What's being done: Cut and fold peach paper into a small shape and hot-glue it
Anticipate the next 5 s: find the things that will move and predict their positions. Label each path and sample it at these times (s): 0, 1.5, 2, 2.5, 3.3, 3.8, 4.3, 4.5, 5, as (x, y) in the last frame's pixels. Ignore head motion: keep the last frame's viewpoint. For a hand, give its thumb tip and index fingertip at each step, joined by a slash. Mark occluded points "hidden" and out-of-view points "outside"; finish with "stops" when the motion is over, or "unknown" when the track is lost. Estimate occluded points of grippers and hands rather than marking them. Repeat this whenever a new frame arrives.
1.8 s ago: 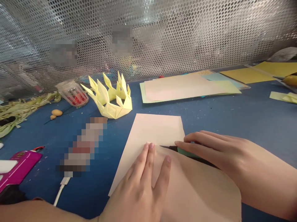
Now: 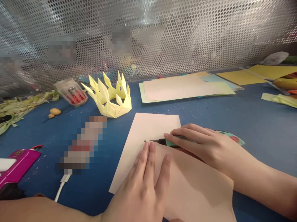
teal and black utility knife: (195, 141) (228, 100) (241, 109) stops
peach paper piece: (188, 184) (183, 189) (173, 185) (164, 181) (170, 180) (175, 186) (180, 185) (176, 189) (173, 193)
left hand: (175, 219)/(168, 156) (158, 193)/(169, 168) unknown
right hand: (183, 149)/(165, 138) (212, 100)/(210, 95) (197, 107)/(191, 99) (215, 176)/(186, 152) (188, 153)/(176, 151) (181, 150)/(173, 143) (192, 152)/(190, 169) (192, 152)/(184, 162) (182, 146)/(184, 144)

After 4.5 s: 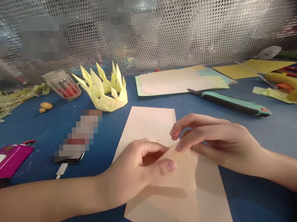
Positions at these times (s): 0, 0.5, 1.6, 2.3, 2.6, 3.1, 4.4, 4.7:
peach paper piece: (169, 176) (166, 179) (161, 182) (161, 180) (160, 183) (159, 180) (162, 177) (162, 178)
left hand: (178, 163)/(178, 157) (182, 173)/(172, 159) (185, 168)/(157, 169) (184, 188)/(176, 175) (178, 175)/(161, 173) (179, 169)/(155, 167) (183, 164)/(191, 167) (184, 167)/(188, 170)
right hand: (186, 142)/(178, 151) (176, 136)/(179, 135) (166, 161)/(172, 163) (164, 158)/(166, 157) (162, 153)/(170, 156) (164, 147)/(169, 154) (168, 140)/(173, 155) (169, 138)/(173, 155)

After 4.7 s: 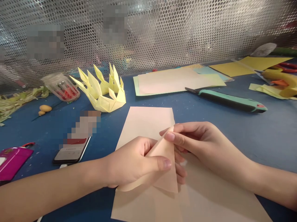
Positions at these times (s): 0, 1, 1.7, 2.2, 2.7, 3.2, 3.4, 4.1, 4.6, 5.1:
peach paper piece: (158, 175) (157, 175) (158, 175) (157, 176) (158, 178) (159, 178) (158, 179) (158, 179) (164, 174) (157, 162)
left hand: (179, 163)/(183, 166) (177, 166)/(187, 170) (179, 167)/(184, 172) (178, 166)/(182, 173) (185, 170)/(186, 175) (182, 172)/(186, 176) (182, 170)/(188, 181) (183, 171)/(190, 182) (184, 171)/(189, 180) (172, 142)/(175, 141)
right hand: (164, 135)/(169, 152) (167, 132)/(172, 151) (163, 137)/(173, 153) (164, 138)/(173, 152) (162, 148)/(162, 157) (162, 148)/(161, 158) (160, 152)/(158, 158) (166, 130)/(153, 145) (170, 120)/(161, 137) (165, 129)/(156, 121)

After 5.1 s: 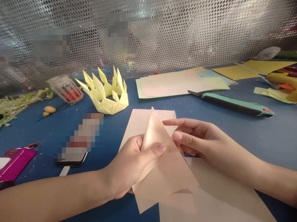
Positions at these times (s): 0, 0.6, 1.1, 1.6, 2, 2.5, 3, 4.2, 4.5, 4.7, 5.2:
peach paper piece: (161, 166) (164, 167) (163, 166) (165, 164) (166, 165) (171, 151) (169, 150) (172, 151) (177, 166) (182, 165) (182, 167)
left hand: (177, 146)/(180, 145) (180, 146)/(181, 148) (180, 145)/(179, 145) (184, 151)/(182, 150) (185, 146)/(190, 154) (165, 132)/(172, 143) (162, 132)/(173, 139) (168, 135)/(170, 144) (176, 143)/(180, 152) (178, 147)/(185, 153) (174, 149)/(191, 154)
right hand: (170, 133)/(159, 125) (173, 145)/(171, 139) (170, 147)/(173, 144) (171, 144)/(185, 155) (171, 143)/(189, 157) (176, 141)/(196, 147) (180, 142)/(188, 142) (176, 136)/(184, 135) (183, 118)/(171, 129) (185, 113)/(175, 125) (179, 132)/(182, 138)

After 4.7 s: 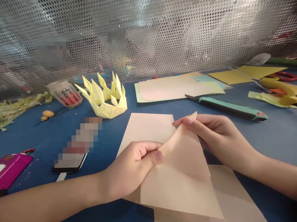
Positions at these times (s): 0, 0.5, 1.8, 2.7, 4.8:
peach paper piece: (179, 170) (179, 172) (183, 160) (161, 130) (178, 141)
left hand: (175, 152)/(181, 157) (171, 154)/(188, 159) (169, 154)/(163, 172) (147, 126)/(147, 129) (159, 132)/(152, 130)
right hand: (180, 118)/(171, 130) (175, 137)/(178, 143) (174, 134)/(176, 147) (175, 137)/(165, 113) (187, 129)/(176, 113)

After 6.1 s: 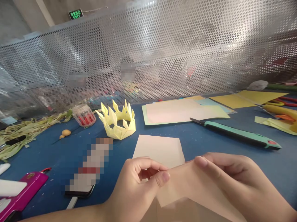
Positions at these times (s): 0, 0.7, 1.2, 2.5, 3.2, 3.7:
peach paper piece: (193, 185) (187, 183) (176, 168) (189, 196) (183, 190) (180, 190)
left hand: (172, 172)/(170, 179) (182, 178)/(176, 180) (167, 159)/(177, 170) (178, 178)/(187, 193) (169, 165)/(163, 181) (163, 159)/(166, 167)
right hand: (189, 163)/(198, 187) (181, 170)/(177, 181) (175, 180)/(171, 173) (175, 180)/(181, 185) (176, 173)/(182, 182) (178, 170)/(177, 181)

